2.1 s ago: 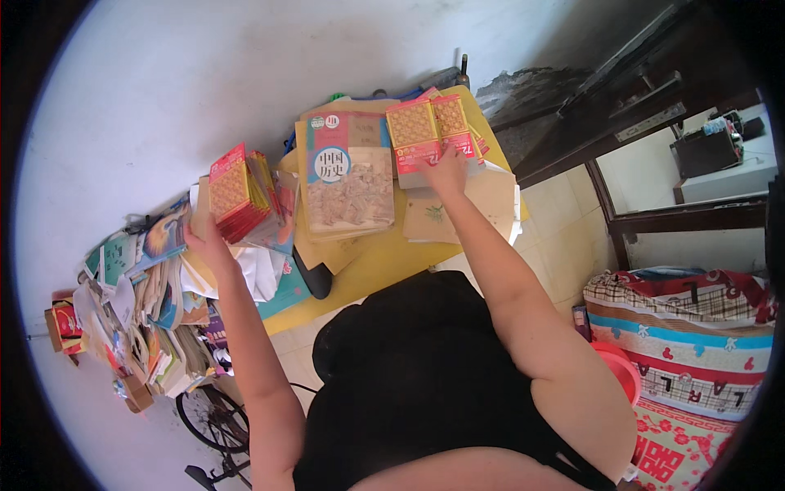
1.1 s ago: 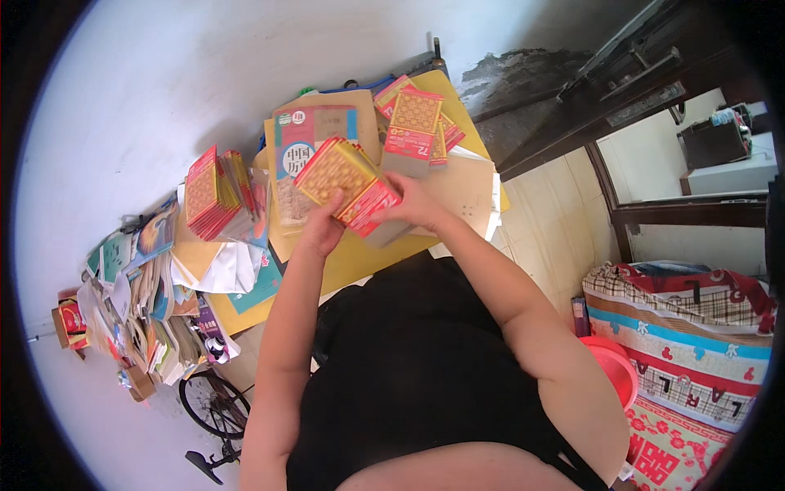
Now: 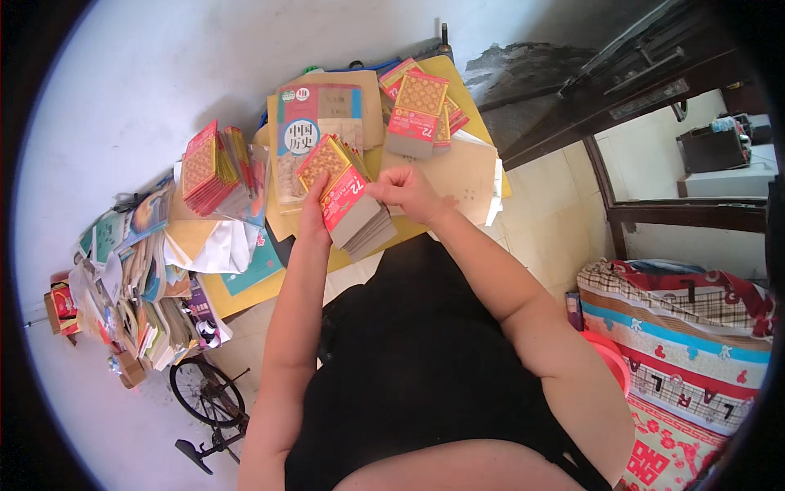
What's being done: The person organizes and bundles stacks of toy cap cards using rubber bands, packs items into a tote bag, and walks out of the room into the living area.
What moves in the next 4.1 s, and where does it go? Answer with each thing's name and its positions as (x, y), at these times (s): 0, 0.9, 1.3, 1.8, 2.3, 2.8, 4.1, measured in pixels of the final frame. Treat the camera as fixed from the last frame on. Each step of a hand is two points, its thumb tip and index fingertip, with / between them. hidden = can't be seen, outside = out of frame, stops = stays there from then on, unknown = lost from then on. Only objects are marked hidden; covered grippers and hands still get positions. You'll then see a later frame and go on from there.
stack of red and yellow toy cap cards: (345, 194) (339, 180) (346, 159) (401, 166) (435, 187) (389, 200) (408, 145)
left hand: (322, 176)/(337, 175) (312, 171)/(327, 162) (327, 166)/(335, 156) (398, 177)/(390, 171) (431, 189)/(408, 162) (387, 198)/(387, 194) (415, 165)/(417, 160)
right hand: (369, 192)/(378, 203) (391, 214)/(392, 215) (457, 151)/(438, 146) (438, 161)/(427, 160) (450, 140)/(437, 135) (429, 177)/(431, 187) (434, 154)/(439, 125)

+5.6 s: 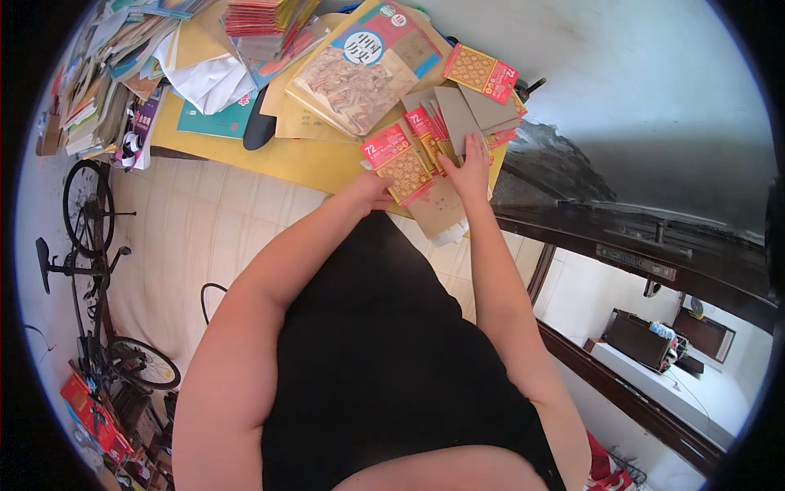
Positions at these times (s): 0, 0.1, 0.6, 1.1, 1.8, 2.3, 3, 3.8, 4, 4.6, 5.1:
stack of red and yellow toy cap cards: (400, 163) (401, 164) (403, 161) (400, 163) (395, 161) (396, 159) (397, 168) (408, 160) (413, 158) (379, 174) (390, 163)
left hand: (391, 182)/(392, 179) (394, 183)/(393, 183) (373, 162)/(364, 156) (386, 165)/(387, 156) (372, 157)/(365, 170) (378, 163)/(371, 167) (384, 170)/(380, 183) (395, 155)/(398, 149) (391, 121)/(413, 131) (357, 140)/(368, 148) (315, 119)/(312, 111)
right hand: (442, 160)/(470, 136) (449, 155)/(470, 136) (513, 137)/(513, 126) (446, 147)/(451, 137) (416, 182)/(416, 196) (446, 154)/(473, 133) (477, 158)/(485, 147) (412, 197)/(442, 158) (423, 190)/(448, 155) (391, 216)/(400, 174) (395, 200)/(413, 169)

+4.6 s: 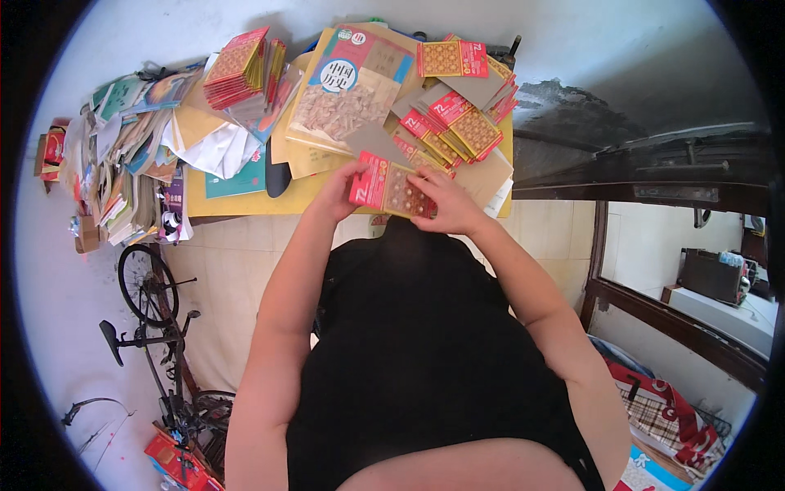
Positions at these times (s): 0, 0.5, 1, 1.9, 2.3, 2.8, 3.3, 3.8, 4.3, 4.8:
stack of red and yellow toy cap cards: (395, 184) (405, 170) (403, 152) (410, 168) (409, 169) (414, 173) (417, 175) (415, 170) (421, 173) (430, 175)
left hand: (364, 159)/(378, 163) (319, 154)/(316, 147) (398, 177)/(413, 152) (385, 169)/(375, 163) (385, 181)/(380, 177) (394, 184)/(391, 181) (385, 166)/(379, 171) (401, 184)/(403, 187) (412, 190)/(410, 187) (412, 163)/(405, 150)
right hand: (418, 220)/(414, 178) (422, 203)/(428, 169) (448, 149)/(427, 142) (441, 185)/(453, 183) (440, 174)/(450, 164) (462, 152)/(477, 126) (447, 172)/(443, 154) (460, 136)/(469, 121) (474, 134)/(479, 125) (460, 143)/(457, 143)

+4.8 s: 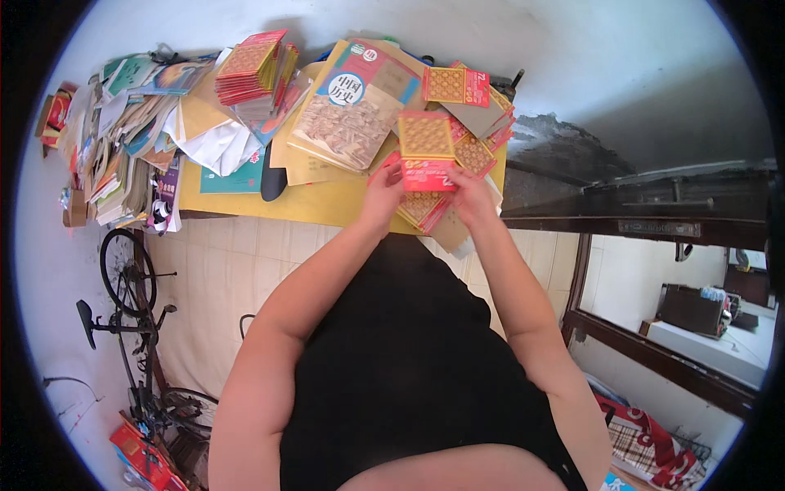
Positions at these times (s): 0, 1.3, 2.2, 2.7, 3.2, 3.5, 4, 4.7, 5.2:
stack of red and yellow toy cap cards: (423, 196) (413, 190) (404, 194) (403, 193) (399, 196) (401, 195) (401, 195) (402, 195) (400, 186)
left hand: (407, 183)/(401, 169) (401, 205)/(385, 189) (405, 209)/(400, 208) (398, 205)/(396, 204) (387, 203)/(394, 197) (392, 211)/(393, 199) (396, 209)/(394, 203) (393, 209)/(392, 202) (401, 213)/(405, 203)
right hand: (455, 167)/(452, 168) (449, 193)/(452, 200) (458, 169)/(472, 161) (453, 175)/(454, 164) (422, 208)/(424, 190) (447, 173)/(458, 156) (458, 174)/(467, 154) (463, 165)/(471, 137) (415, 206)/(411, 179)

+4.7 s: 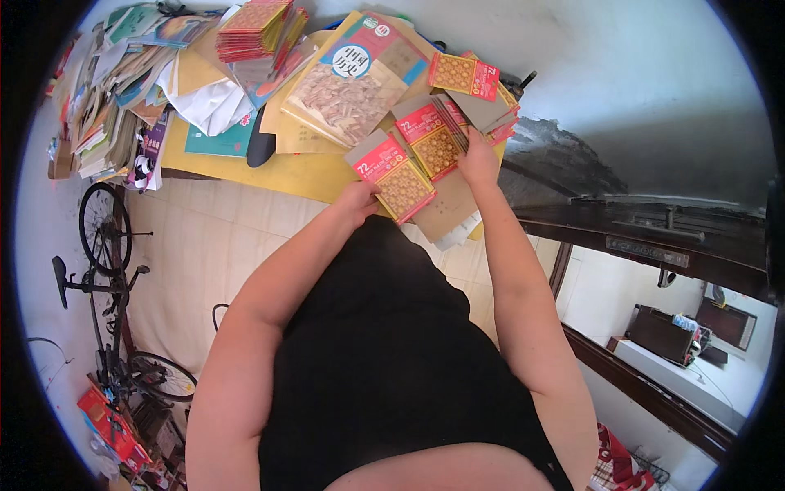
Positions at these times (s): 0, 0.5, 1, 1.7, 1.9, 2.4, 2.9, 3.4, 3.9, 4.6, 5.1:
stack of red and yellow toy cap cards: (391, 177) (389, 167) (382, 172) (391, 175) (391, 173) (400, 173) (415, 181) (413, 185) (409, 178) (416, 179) (416, 179)
red and yellow toy cap card: (464, 76) (464, 76) (464, 76) (464, 76) (464, 76) (464, 76) (464, 76) (464, 76) (464, 76) (458, 77) (409, 158)
left hand: (380, 190)/(380, 182) (387, 196)/(393, 186) (391, 181)/(395, 176) (391, 185)/(388, 180) (391, 183)/(389, 178) (395, 185)/(397, 178) (408, 155)/(404, 131) (432, 157)/(443, 142) (388, 153)/(390, 133) (348, 177)/(346, 144) (385, 141)/(394, 135)
right hand: (457, 156)/(470, 130) (403, 190)/(404, 162) (406, 180)/(411, 161) (427, 162)/(451, 138) (425, 160)/(451, 137) (439, 154)/(456, 140) (463, 188)/(469, 168) (463, 193)/(475, 181) (421, 201)/(437, 184) (464, 103)/(476, 83) (446, 145)/(430, 137)

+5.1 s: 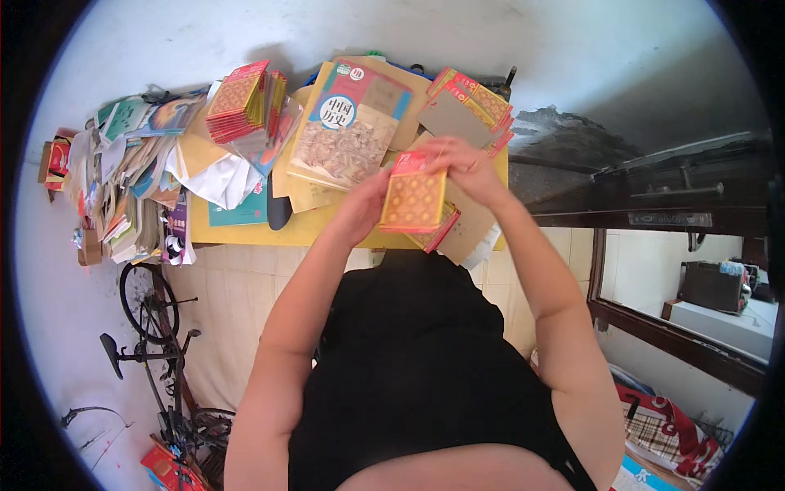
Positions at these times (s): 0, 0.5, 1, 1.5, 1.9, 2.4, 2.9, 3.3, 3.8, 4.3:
stack of red and yellow toy cap cards: (429, 223) (415, 207) (407, 211) (402, 207) (400, 209) (434, 181) (436, 181) (446, 179) (449, 191) (446, 191)
red and yellow toy cap card: (415, 193) (418, 214) (408, 220) (402, 217) (398, 217) (434, 191) hidden hidden hidden hidden
left hand: (389, 181)/(397, 172) (411, 214)/(408, 202) (400, 214)/(404, 215) (404, 208)/(414, 207) (395, 210)/(401, 207) (427, 201)/(425, 184) (391, 205)/(382, 141) (418, 204)/(405, 137) (411, 213)/(431, 162) (404, 197)/(415, 170)
right hand: (447, 169)/(429, 166) (444, 218)/(445, 208) (436, 222)/(448, 215) (418, 213)/(433, 198) (420, 216)/(419, 214) (445, 207)/(471, 172) (449, 216)/(469, 172) (450, 220)/(467, 173) (445, 220)/(488, 176) (445, 218)/(475, 174)

